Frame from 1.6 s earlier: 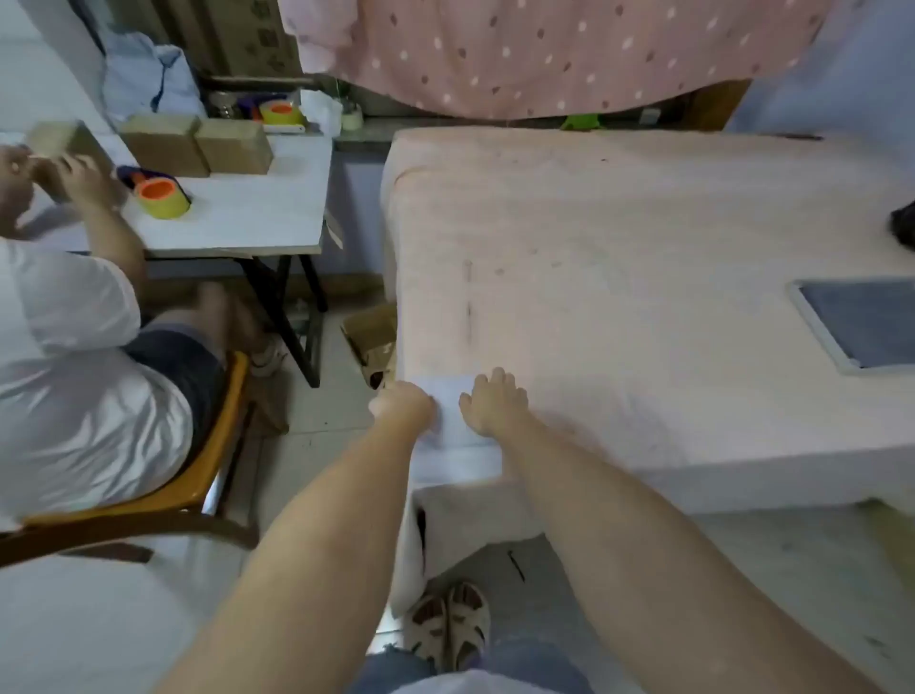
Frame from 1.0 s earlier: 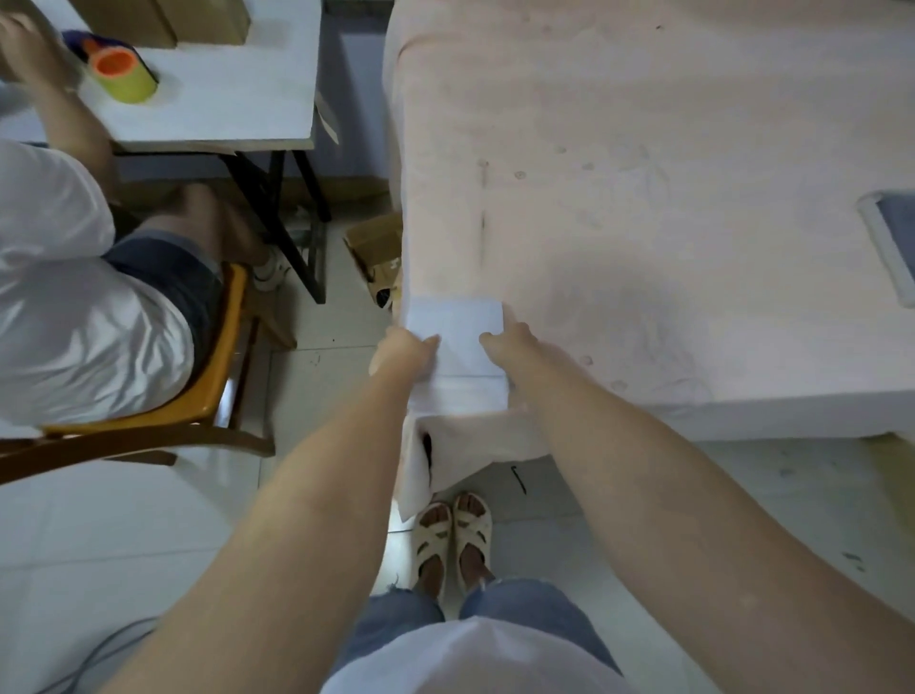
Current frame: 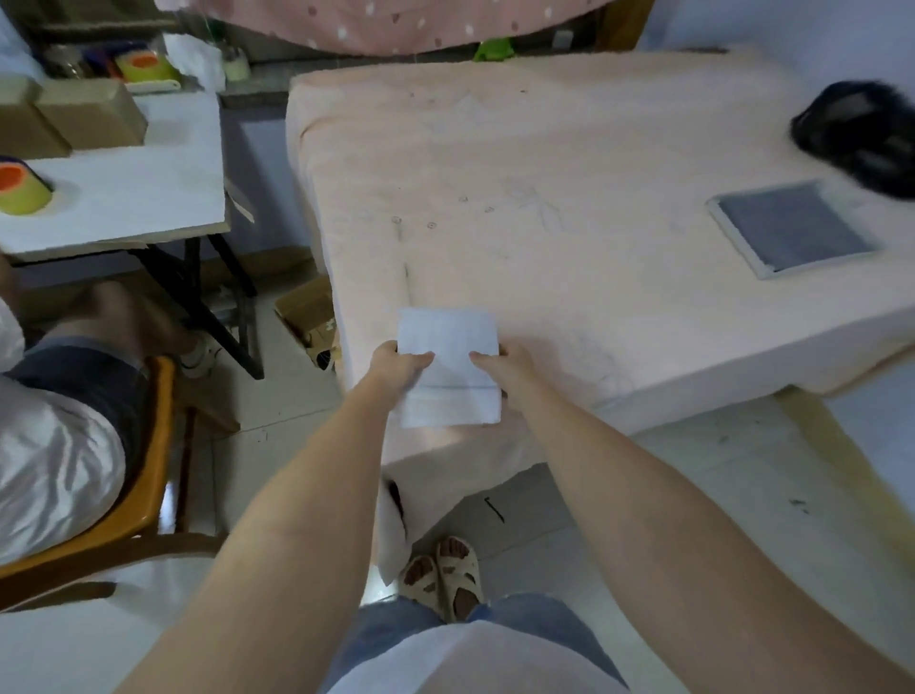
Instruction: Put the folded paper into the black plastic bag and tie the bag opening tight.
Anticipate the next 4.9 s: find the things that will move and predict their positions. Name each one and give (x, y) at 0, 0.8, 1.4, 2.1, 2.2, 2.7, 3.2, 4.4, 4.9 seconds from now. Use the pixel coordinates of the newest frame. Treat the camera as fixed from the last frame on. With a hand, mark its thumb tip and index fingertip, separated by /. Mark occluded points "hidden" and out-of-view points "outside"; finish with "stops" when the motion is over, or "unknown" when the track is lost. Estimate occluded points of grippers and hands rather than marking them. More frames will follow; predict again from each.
white folded paper: (449, 366) (672, 426) (808, 424) (905, 372) outside (909, 274) (821, 215) (692, 241) (699, 239)
left hand: (433, 354)/(419, 354) (669, 407)/(650, 399) (808, 403)/(806, 395) (913, 339)/(874, 340) outside/(883, 324) (907, 247)/(881, 253) (811, 194)/(777, 203) (682, 236)/(653, 238) (696, 236)/(678, 211)
right hand: (469, 358)/(474, 354) (707, 437)/(700, 430) (840, 431)/(835, 434) outside outside outside (846, 205)/(839, 210) (717, 240)/(713, 225) (707, 236)/(696, 209)

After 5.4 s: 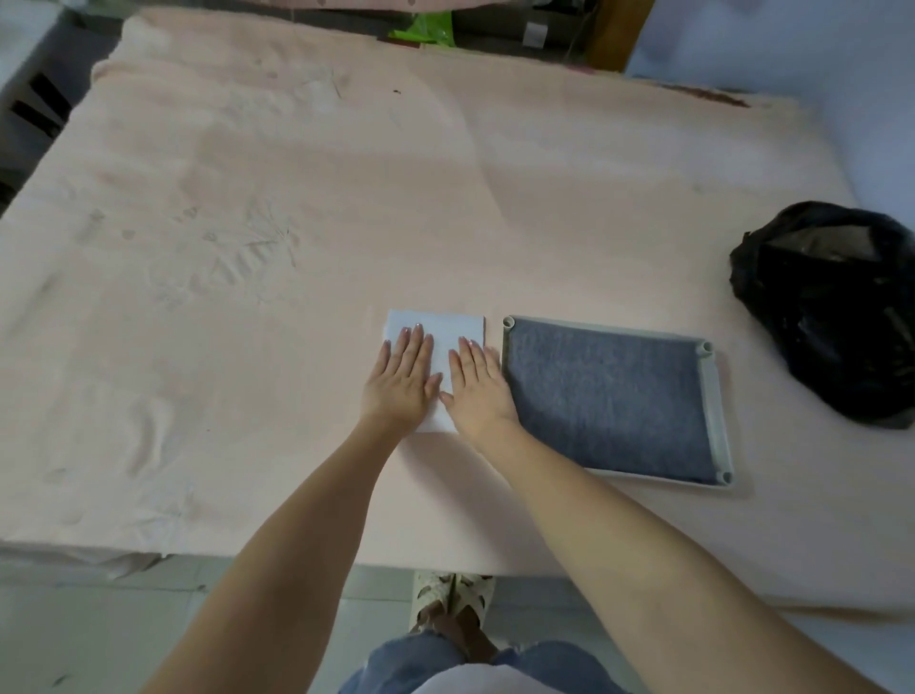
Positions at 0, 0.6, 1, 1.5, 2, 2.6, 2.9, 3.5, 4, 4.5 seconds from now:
gray and white paper sheet: (608, 401) (608, 401) (608, 401) (575, 396) (584, 398) (575, 397) (569, 400) (558, 393) (571, 395) (567, 398)
left hand: (434, 369)/(421, 330) (539, 360)/(535, 333) (562, 363)/(558, 331) (563, 396)/(545, 359) (611, 406)/(593, 366) (738, 373)/(682, 353) (700, 367)/(677, 354) (661, 347)/(653, 357) (598, 345)/(587, 350) (586, 348)/(588, 340)
right hand: (442, 383)/(456, 340) (598, 381)/(619, 345) (671, 382)/(682, 360) (669, 403)/(687, 382) (688, 405)/(701, 412) (690, 425)/(698, 401) (696, 436)/(706, 428) (663, 450)/(664, 458) (616, 458)/(620, 447) (594, 475)/(598, 450)

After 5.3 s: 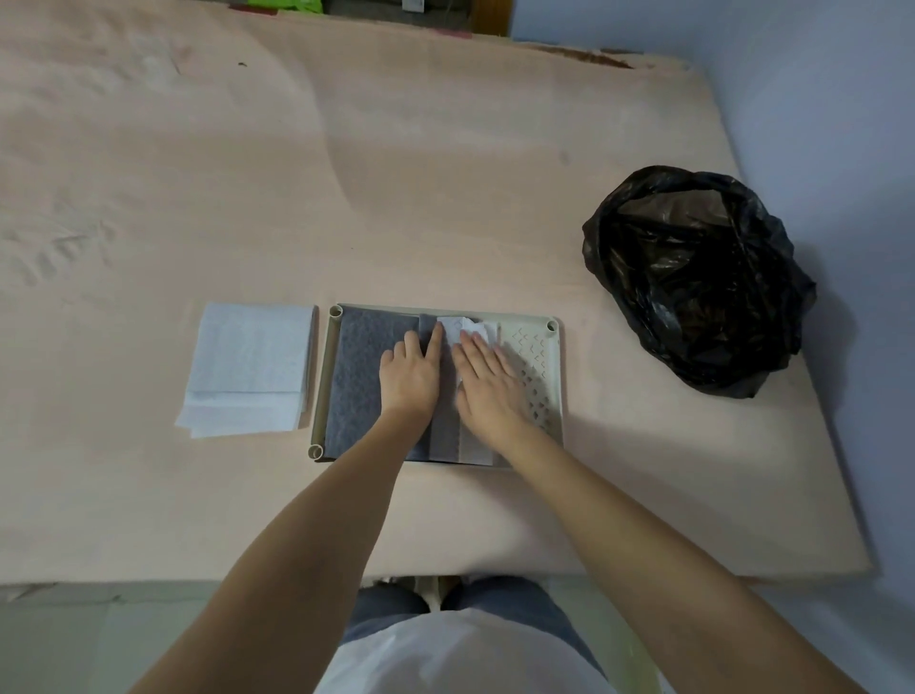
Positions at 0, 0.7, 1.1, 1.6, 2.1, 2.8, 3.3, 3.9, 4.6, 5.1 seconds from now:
left hand: (425, 358)/(432, 317) (426, 360)/(431, 319) (429, 358)/(433, 319) (434, 352)/(430, 319) (440, 354)/(433, 318) (440, 361)/(431, 322) (458, 393)/(446, 350) (447, 449)/(451, 374) (349, 344)/(349, 324) (339, 333)/(339, 327)
right hand: (459, 379)/(459, 335) (471, 323)/(482, 337) (474, 327)/(487, 342) (480, 319)/(492, 307) (448, 363)/(456, 324) (455, 376)/(474, 333) (460, 395)/(469, 352) (461, 451)/(462, 378) (387, 402)/(396, 384) (336, 404)/(347, 404)

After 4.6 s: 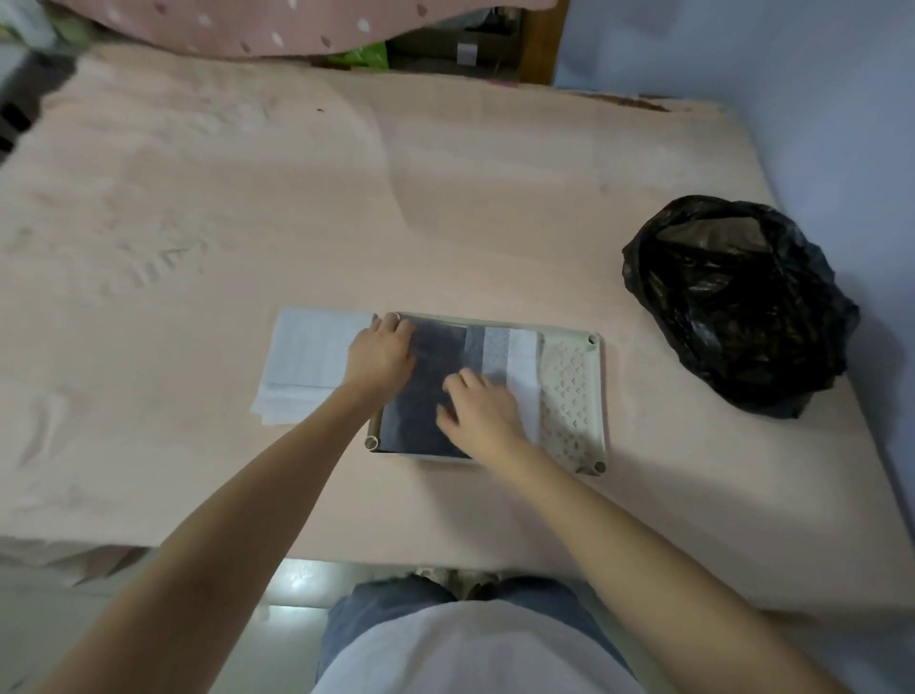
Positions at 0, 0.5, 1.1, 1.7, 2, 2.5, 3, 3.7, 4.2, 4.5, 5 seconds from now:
gray and white paper sheet: (460, 388) (465, 392) (466, 391) (467, 391) (467, 391) (484, 390) (501, 394) (509, 394) (495, 392) (482, 392) (484, 391)
left hand: (404, 346)/(404, 329) (395, 337)/(394, 333) (407, 327)/(399, 330) (415, 318)/(401, 327) (415, 310)/(404, 320) (496, 319)/(481, 324) (534, 335)/(511, 339) (519, 384)/(523, 346) (505, 382)/(495, 340) (491, 381)/(479, 341) (483, 404)/(467, 346)
right hand: (438, 399)/(446, 384) (390, 400)/(399, 401) (382, 402)/(404, 401) (381, 391)/(405, 395) (401, 389)/(413, 397) (488, 406)/(499, 430) (515, 415)/(526, 433) (501, 376)/(517, 340) (503, 376)/(514, 343) (487, 372)/(497, 337) (507, 374)/(524, 337)

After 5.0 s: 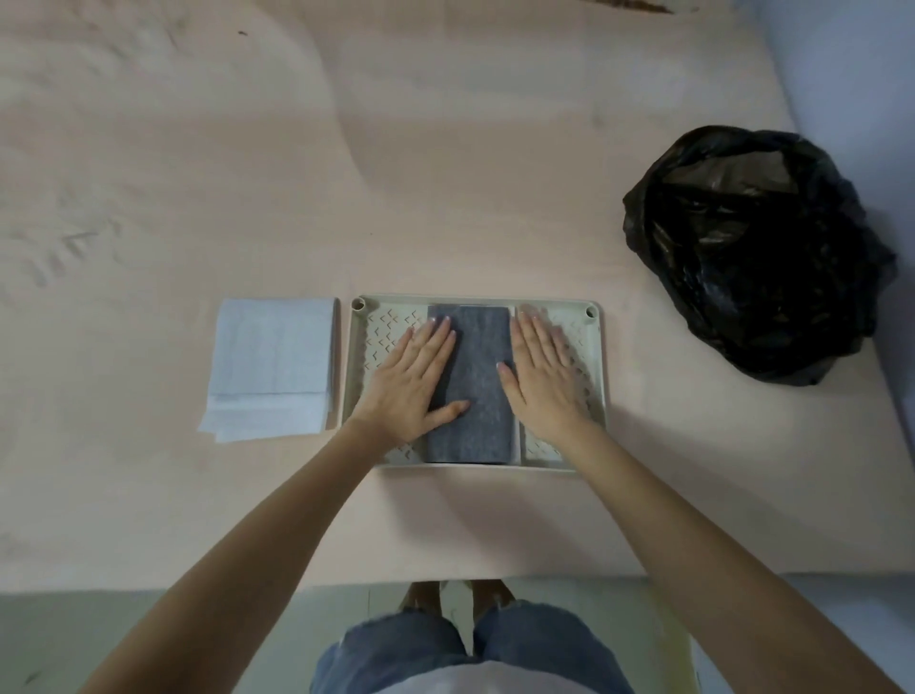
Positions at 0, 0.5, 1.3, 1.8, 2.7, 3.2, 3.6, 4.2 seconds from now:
left hand: (471, 400)/(448, 331) (464, 426)/(456, 349) (447, 411)/(436, 366) (452, 368)/(431, 353) (450, 371)/(447, 359) (421, 329)/(445, 365) (449, 348)/(450, 355) (463, 388)/(449, 358)
right hand: (496, 362)/(514, 316) (482, 434)/(485, 360) (506, 397)/(515, 356) (491, 371)/(516, 362) (495, 381)/(511, 377) (536, 348)/(529, 369) (520, 327)/(504, 350) (501, 395)/(520, 352)

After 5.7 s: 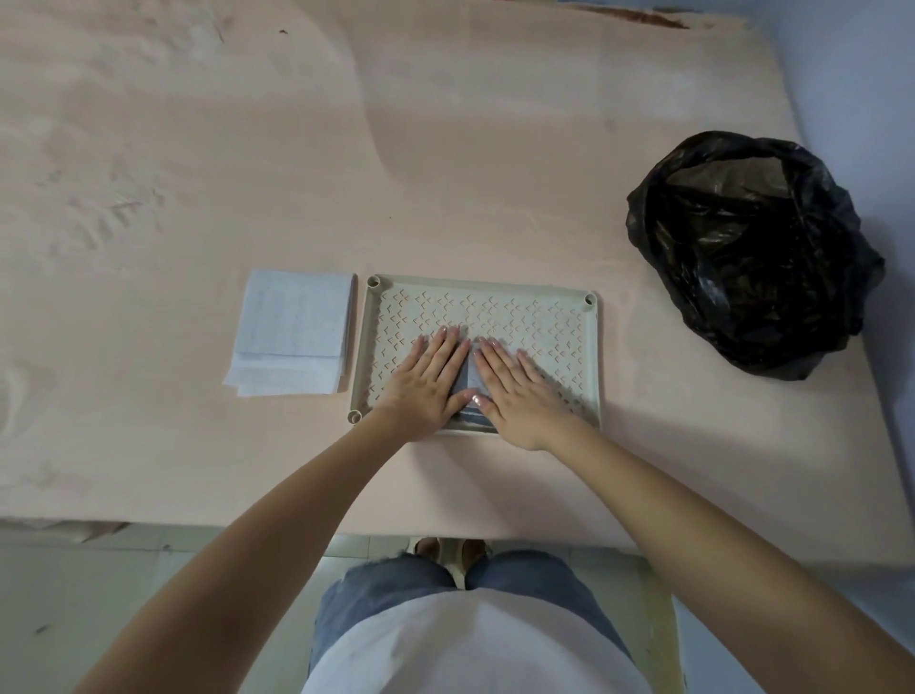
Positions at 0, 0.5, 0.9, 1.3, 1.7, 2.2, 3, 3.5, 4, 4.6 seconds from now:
gray and white paper sheet: (470, 382) (475, 387) (479, 386) (480, 385) (479, 386) (474, 382) (531, 359) (660, 365) (743, 305) (759, 254)
left hand: (472, 389)/(462, 334) (467, 416)/(479, 353) (470, 416)/(481, 353) (453, 438)/(479, 389) (452, 375)/(439, 358) (470, 384)/(446, 382) (511, 350)/(501, 344) (643, 353)/(628, 346) (733, 295)/(710, 289) (744, 238)/(703, 238)
right hand: (477, 392)/(481, 345) (476, 406)/(482, 347) (476, 406)/(481, 346) (502, 434)/(486, 393) (499, 433)/(482, 395) (507, 400)/(500, 381) (540, 356)/(546, 352) (672, 368)/(676, 361) (761, 308)/(757, 313) (784, 255)/(804, 259)

